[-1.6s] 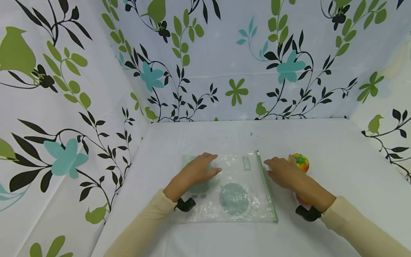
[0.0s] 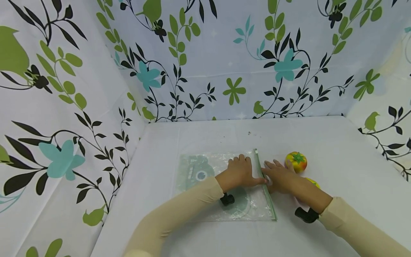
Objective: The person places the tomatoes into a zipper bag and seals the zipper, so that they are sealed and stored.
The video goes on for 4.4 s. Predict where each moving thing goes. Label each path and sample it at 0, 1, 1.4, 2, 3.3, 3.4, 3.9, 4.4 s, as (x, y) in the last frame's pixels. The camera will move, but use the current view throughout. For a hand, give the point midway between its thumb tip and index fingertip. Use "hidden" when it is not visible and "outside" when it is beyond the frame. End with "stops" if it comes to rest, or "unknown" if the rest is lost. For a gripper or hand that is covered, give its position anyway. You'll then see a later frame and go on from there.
left hand: (252, 172) (245, 172) (236, 171) (226, 176) (221, 173) stops
right hand: (259, 180) (258, 182) (258, 182) (259, 182) (282, 166) (287, 167) (306, 180) (308, 190)

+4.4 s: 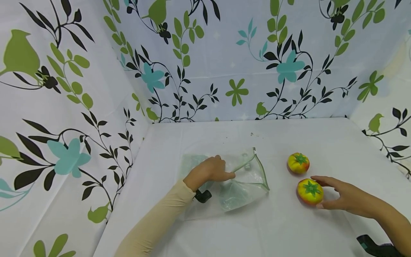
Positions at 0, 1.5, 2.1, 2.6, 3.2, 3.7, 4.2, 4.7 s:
yellow-red tomato with green stem: (310, 192) (290, 176) (262, 169) (251, 174) (245, 174) (244, 174) (241, 170) (238, 164)
right hand: (310, 190) (290, 176) (261, 170) (253, 175) (248, 175) (251, 185) (242, 186) (238, 180)

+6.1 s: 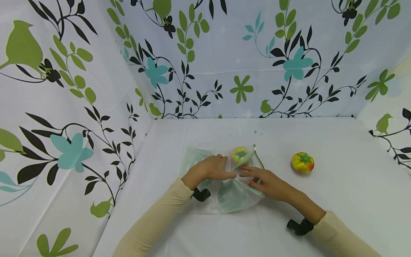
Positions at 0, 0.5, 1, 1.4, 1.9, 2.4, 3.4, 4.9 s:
yellow-red tomato with green stem: (302, 163) (302, 163) (302, 163) (302, 163) (302, 163) (303, 163) (302, 163) (263, 173)
right hand: (239, 178) (244, 178) (266, 162) (288, 153) (302, 160) (302, 164) (302, 164) (264, 174)

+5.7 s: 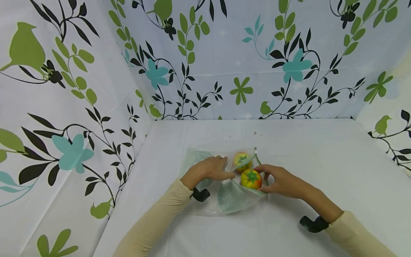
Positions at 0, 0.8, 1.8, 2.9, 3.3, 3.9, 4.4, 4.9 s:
clear zipper bag with green seal: (225, 183) (225, 183) (224, 186) (224, 187) (224, 199) (225, 200) (229, 196) (232, 197)
yellow-red tomato with green stem: (243, 161) (243, 161) (243, 161) (243, 161) (236, 161) (227, 166) (224, 167) (224, 170)
yellow-red tomato with green stem: (251, 180) (248, 182) (250, 182) (250, 182) (252, 178) (248, 174) (246, 166) (245, 173)
left hand: (228, 166) (228, 166) (232, 155) (248, 150) (235, 149) (218, 150) (208, 148) (207, 149)
right hand: (252, 180) (250, 182) (266, 207) (263, 209) (270, 196) (273, 179) (276, 170) (276, 168)

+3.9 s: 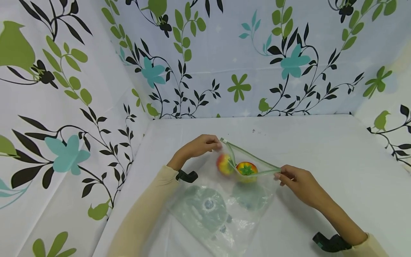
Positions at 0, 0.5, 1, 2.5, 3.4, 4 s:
clear zipper bag with green seal: (224, 199) (228, 195) (231, 195) (237, 194) stops
yellow-red tomato with green stem: (225, 164) (222, 165) (222, 169) (223, 171) stops
left hand: (217, 148) (206, 147) (205, 148) (200, 152) stops
right hand: (272, 177) (275, 168) (275, 166) (267, 151) (214, 149) (198, 148)

